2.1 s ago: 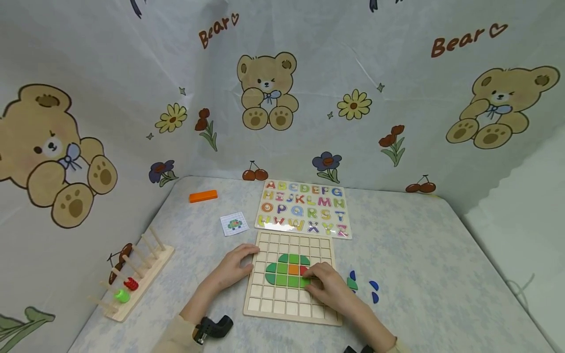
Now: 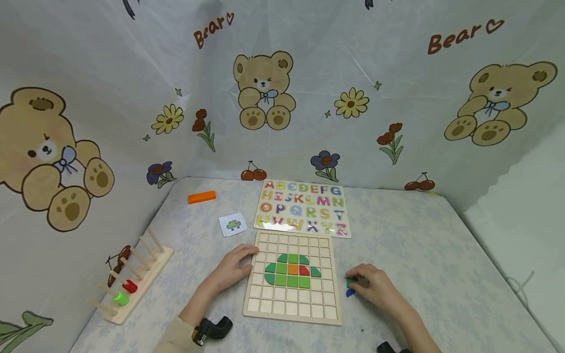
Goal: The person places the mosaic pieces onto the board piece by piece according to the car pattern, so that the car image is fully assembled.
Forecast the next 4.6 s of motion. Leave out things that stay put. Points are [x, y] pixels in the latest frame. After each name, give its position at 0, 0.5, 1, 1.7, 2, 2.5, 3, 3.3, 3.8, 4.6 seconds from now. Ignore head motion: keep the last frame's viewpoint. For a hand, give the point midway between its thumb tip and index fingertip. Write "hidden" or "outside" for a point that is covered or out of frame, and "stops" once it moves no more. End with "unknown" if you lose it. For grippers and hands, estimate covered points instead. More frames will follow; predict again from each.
dark green quarter-circle piece: [350, 281] [350, 278] [349, 275] [349, 276] [347, 275] [345, 275] [345, 275] [345, 275] [343, 268] [317, 279]
right hand: [351, 283] [349, 278] [347, 275] [353, 275] [350, 275] [346, 275] [346, 275] [347, 274] [344, 269] [317, 281]

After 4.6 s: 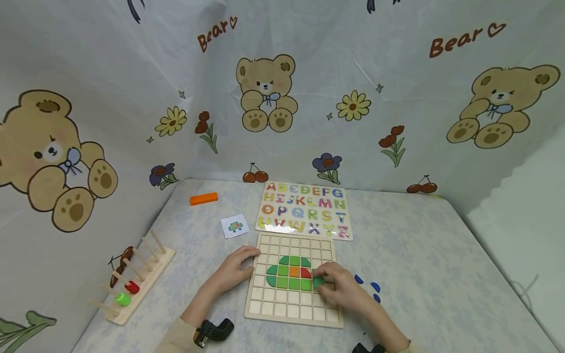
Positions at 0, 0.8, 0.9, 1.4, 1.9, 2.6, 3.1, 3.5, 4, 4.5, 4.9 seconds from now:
right hand: [319, 283] [316, 287] [316, 287] [316, 286] [315, 287] [320, 280] [361, 275] [363, 281] [361, 274] [356, 274] [355, 276]

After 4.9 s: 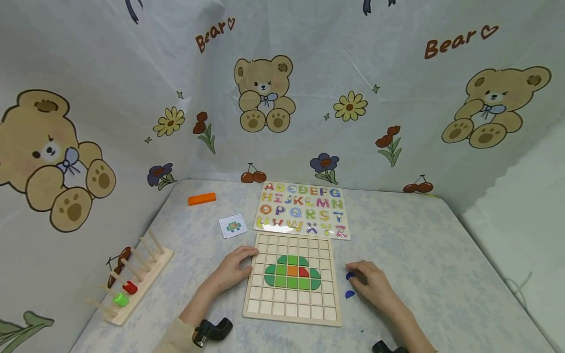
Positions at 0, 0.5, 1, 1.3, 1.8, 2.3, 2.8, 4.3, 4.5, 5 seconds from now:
blue semicircle piece: [350, 276] [346, 270] [303, 273] [285, 283] [280, 292] stops
right hand: [352, 275] [349, 271] [306, 274] [288, 284] [281, 295] [280, 295] [279, 293] [352, 297] [351, 296] [346, 289]

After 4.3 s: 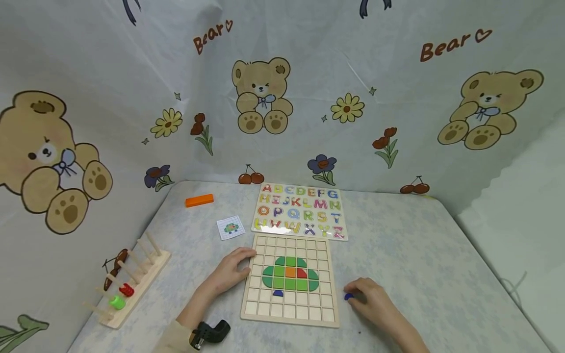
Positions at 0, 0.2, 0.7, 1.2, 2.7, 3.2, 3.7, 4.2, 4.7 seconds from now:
blue semicircle piece: [349, 296] [346, 294] [344, 288] [344, 286] [323, 283] [286, 292] [280, 298] stops
right hand: [350, 297] [348, 296] [344, 290] [346, 287] [326, 286] [288, 295] [281, 301] stops

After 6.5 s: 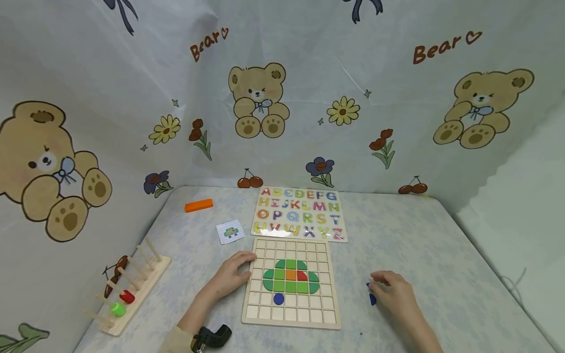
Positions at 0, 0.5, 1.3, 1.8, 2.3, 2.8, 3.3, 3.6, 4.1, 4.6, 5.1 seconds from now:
blue semicircle piece: [369, 285] [371, 286] [335, 271] [305, 283] [301, 292] stops
right hand: [375, 282] [375, 285] [337, 273] [307, 285] [303, 295] stops

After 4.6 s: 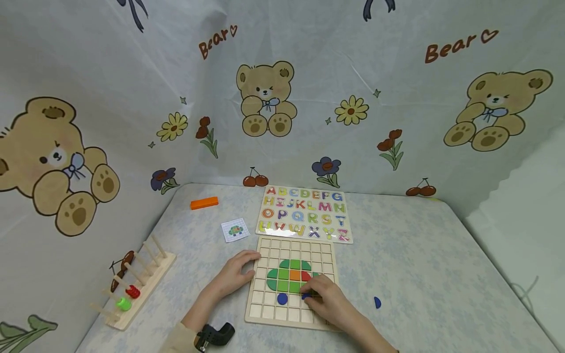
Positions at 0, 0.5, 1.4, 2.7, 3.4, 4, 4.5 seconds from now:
right hand: [306, 299] [306, 300] [307, 301] [375, 284] [379, 302] stops

